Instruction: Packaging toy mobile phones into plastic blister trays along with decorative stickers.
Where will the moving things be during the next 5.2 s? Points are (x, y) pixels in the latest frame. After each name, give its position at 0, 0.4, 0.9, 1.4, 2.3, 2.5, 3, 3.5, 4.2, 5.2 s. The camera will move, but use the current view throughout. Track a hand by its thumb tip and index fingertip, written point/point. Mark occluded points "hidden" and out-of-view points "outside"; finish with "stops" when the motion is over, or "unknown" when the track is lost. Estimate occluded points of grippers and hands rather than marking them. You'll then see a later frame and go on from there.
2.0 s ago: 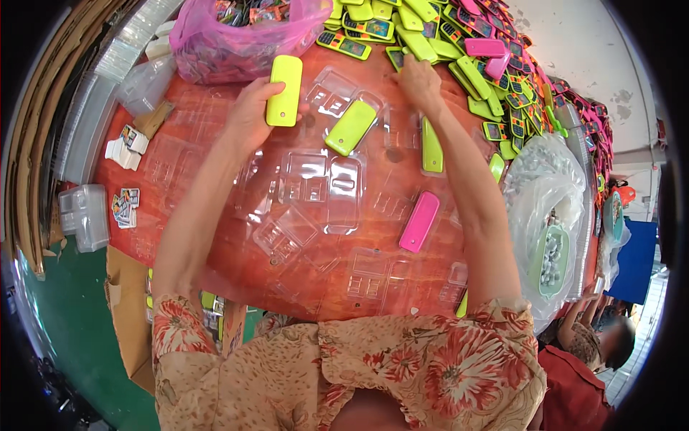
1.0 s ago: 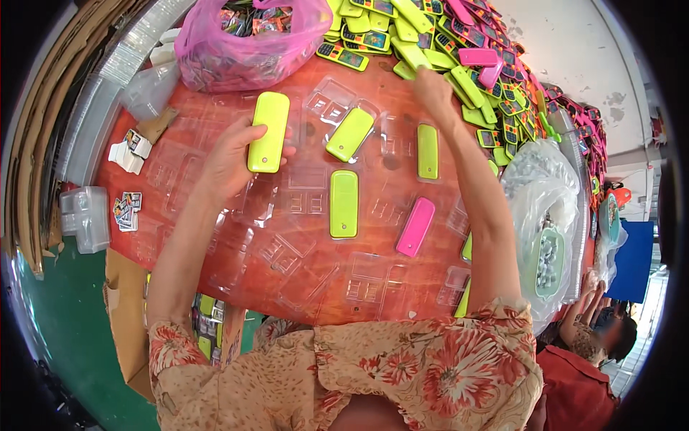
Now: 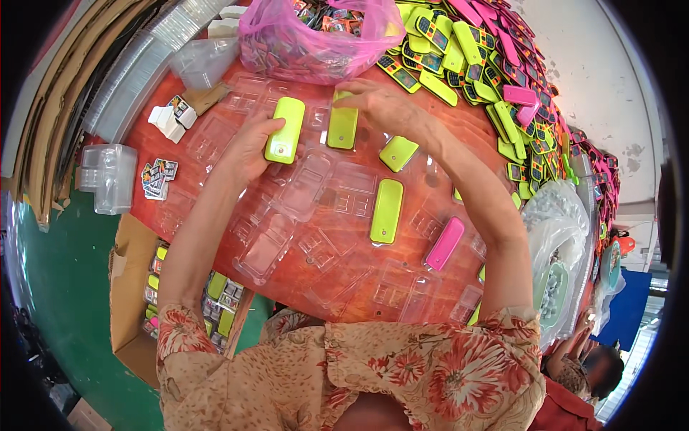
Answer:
lime green toy phone: (284, 130) (279, 129) (263, 141) (284, 144) (250, 181) (243, 202) (283, 250) (439, 300) stops
lime green toy phone: (398, 72) (393, 67) (366, 115) (310, 172) (307, 189) stops
lime green toy phone: hidden hidden hidden hidden (454, 104) (432, 122) (334, 277) (344, 277) stops
left hand: (286, 120)/(290, 115) (274, 120)/(282, 113) (263, 133)/(271, 118) (303, 136)/(305, 118) (250, 174)/(255, 154) (244, 190)/(251, 168) (284, 231)/(290, 205) (396, 306)/(403, 289) (393, 308)/(399, 302) (456, 91)/(452, 107)
right hand: (367, 112)/(342, 104) (399, 83)/(406, 75) (381, 109)/(376, 99) (326, 155)/(334, 161) (451, 108)/(451, 91) (436, 141)/(436, 114) (357, 260)/(337, 245) (454, 273)/(450, 261) (426, 284)/(430, 276) (464, 100)/(469, 83)

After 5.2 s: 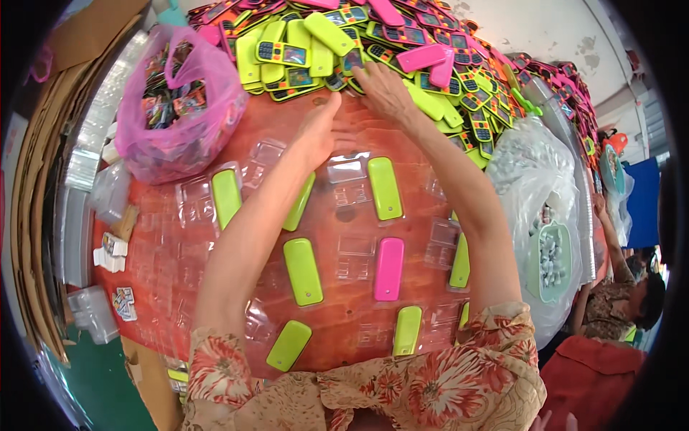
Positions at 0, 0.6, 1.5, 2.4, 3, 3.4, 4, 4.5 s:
pink toy phone: (421, 57) (422, 122) (250, 144) (163, 281) stops
lime green toy phone: hidden (385, 100) (101, 233) (137, 319) (123, 255) (164, 191) (168, 209) (177, 212)
lime green toy phone: hidden hidden (84, 229) (128, 307) (135, 288) (140, 308) stops
lime green toy phone: hidden hidden (109, 272) (156, 343) (156, 311) (160, 332) stops
left hand: (342, 96)/(353, 113) (365, 92)/(370, 94) (92, 252)/(95, 227) (138, 335)/(137, 311) (143, 319)/(144, 306) (145, 339)/(147, 323) stops
right hand: (368, 95)/(362, 74) (418, 117)/(422, 96) (275, 139)/(245, 130) (149, 270)/(140, 258) (127, 230)/(113, 222) (164, 176)/(154, 180) (176, 199)/(165, 200) (188, 202)/(174, 193)

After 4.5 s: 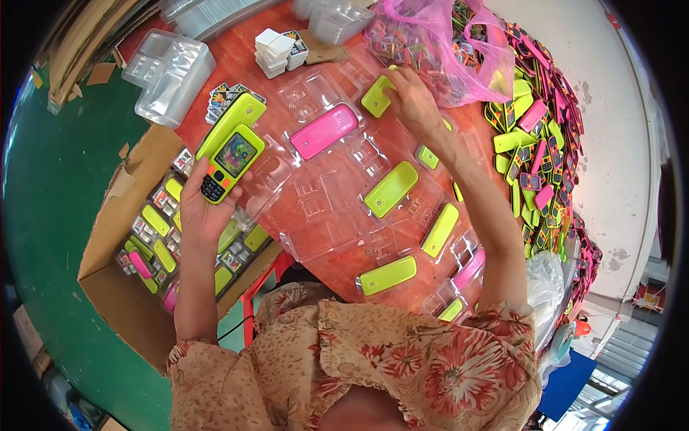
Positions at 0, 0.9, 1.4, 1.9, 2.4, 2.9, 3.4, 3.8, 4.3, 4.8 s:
lime green toy phone: (231, 122) (250, 117) (298, 138) (346, 185) (335, 208) (321, 232) (323, 240) stops
lime green toy phone: (231, 164) (247, 161) (285, 179) (297, 215) (253, 224) (268, 234) (283, 243) (268, 239) (281, 153) (268, 177)
left hand: (204, 160)/(221, 147) (218, 154)/(241, 142) (262, 157)/(277, 135) (286, 190)/(302, 159) (230, 209)/(247, 199) (246, 222)/(263, 210) (259, 220)/(281, 216) (253, 199)/(280, 204) (237, 186)/(223, 168) (241, 192)/(236, 170)
right hand: (387, 96)/(384, 78) (388, 103)/(392, 78) (336, 126)/(322, 113) (360, 185)/(340, 147) (344, 216)/(345, 182) (354, 223)/(364, 218) (322, 239)/(317, 207) (304, 245)/(291, 226) (291, 155)/(297, 109) (281, 175)/(293, 146)

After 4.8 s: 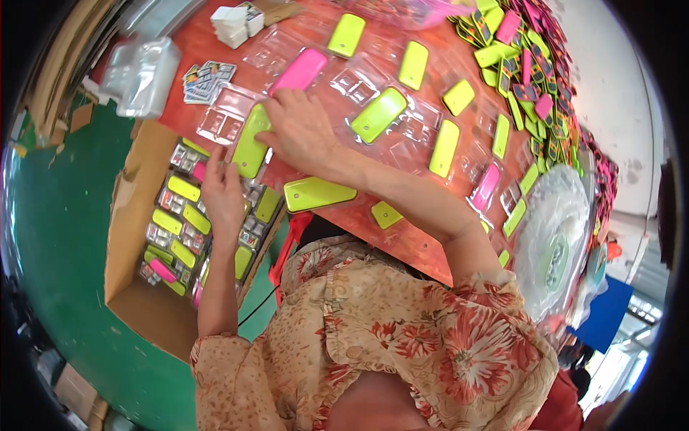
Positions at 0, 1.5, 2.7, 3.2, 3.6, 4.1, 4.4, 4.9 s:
lime green toy phone: (388, 213) (409, 186) (407, 197) stops
lime green toy phone: (320, 193) (320, 193) (345, 177) (347, 177) (357, 197) stops
lime green toy phone: (252, 140) (265, 153) stops
bunch of printed stickers: (208, 82) (208, 82) (208, 82) (208, 82) (208, 82) (200, 91) (195, 106) (199, 125)
left hand: (234, 166)/(224, 148) (374, 224)/(380, 192) (362, 211)/(355, 176) (359, 215)/(348, 175) (322, 187)/(309, 169) (190, 126)/(194, 133) (186, 113)/(199, 109) (190, 114)/(204, 107)
right hand: (266, 137)/(270, 106) (439, 251)/(452, 235) (451, 187)/(464, 171) (425, 165)/(431, 145) (372, 120)/(366, 106) (216, 89)/(218, 80) (209, 118)/(209, 107) (204, 113)/(205, 108)

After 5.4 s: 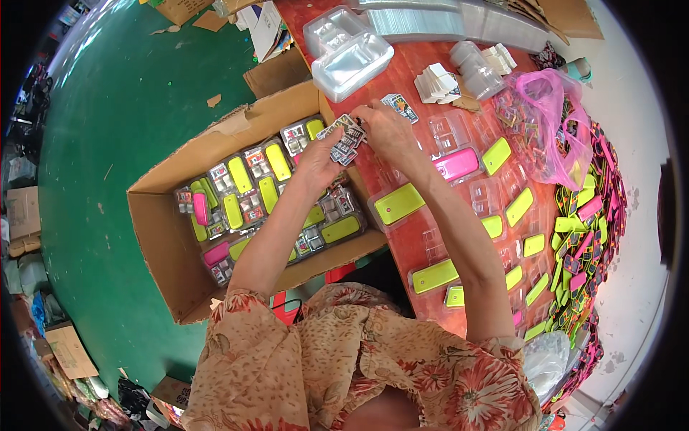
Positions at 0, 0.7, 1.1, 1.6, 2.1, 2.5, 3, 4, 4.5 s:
bunch of printed stickers: (343, 139) (335, 147) (324, 142) (349, 151) (408, 192) (422, 202) (409, 187) (405, 181) (404, 187)
white-backed sticker: hidden hidden hidden hidden (422, 170) (443, 181) (482, 115) (494, 120) (494, 120)
left hand: (343, 127)/(348, 127) (328, 139)/(336, 135) (318, 133)/(329, 127) (351, 136)/(359, 132) (413, 176)/(421, 172) (432, 186)/(436, 180) (412, 167)/(418, 166) (409, 164)/(418, 159) (417, 165)/(417, 166)
right hand: (368, 125)/(362, 115) (372, 125)/(365, 118) (347, 130)/(345, 123) (358, 150)/(366, 144) (424, 187)/(425, 182) (453, 187)/(452, 188) (486, 123)/(487, 122) (454, 138)/(455, 134) (438, 162)/(438, 160)

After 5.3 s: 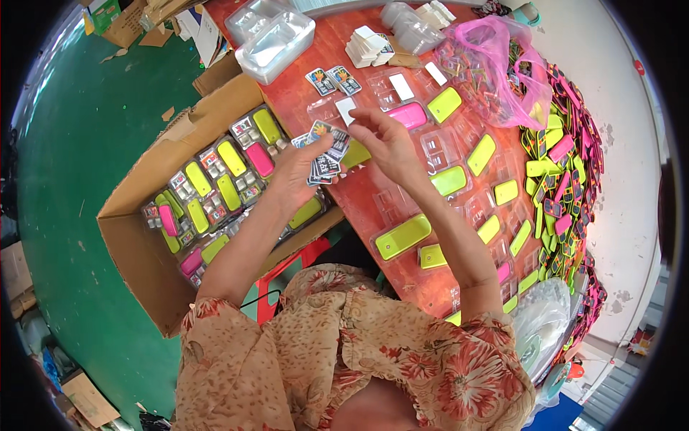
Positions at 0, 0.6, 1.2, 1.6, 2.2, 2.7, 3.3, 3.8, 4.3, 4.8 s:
bunch of printed stickers: (324, 152) (379, 170) (383, 198) (368, 191) (396, 190) (402, 174) (410, 158) (425, 165) (434, 157) (470, 179)
white-backed sticker: hidden (399, 144) (407, 175) (404, 177) (407, 188) (409, 199) stops
white-backed sticker: hidden hidden hidden hidden (415, 180) (444, 140) (435, 141) stops
left hand: (332, 136)/(337, 138) (396, 160)/(397, 156) (399, 190)/(399, 188) (380, 183)/(380, 186) (412, 181)/(410, 187) (415, 164)/(420, 158) (423, 146)/(424, 149) (438, 153)/(441, 154) (449, 147)/(446, 152) (483, 169)/(482, 175)
right hand: (353, 133)/(354, 125) (414, 153)/(412, 148) (425, 186)/(425, 184) (408, 197)/(411, 196) (434, 187)/(427, 180) (449, 147)/(451, 145) (437, 148)/(437, 142) (481, 127)/(482, 125) (459, 145)/(458, 133) (506, 170)/(504, 168)

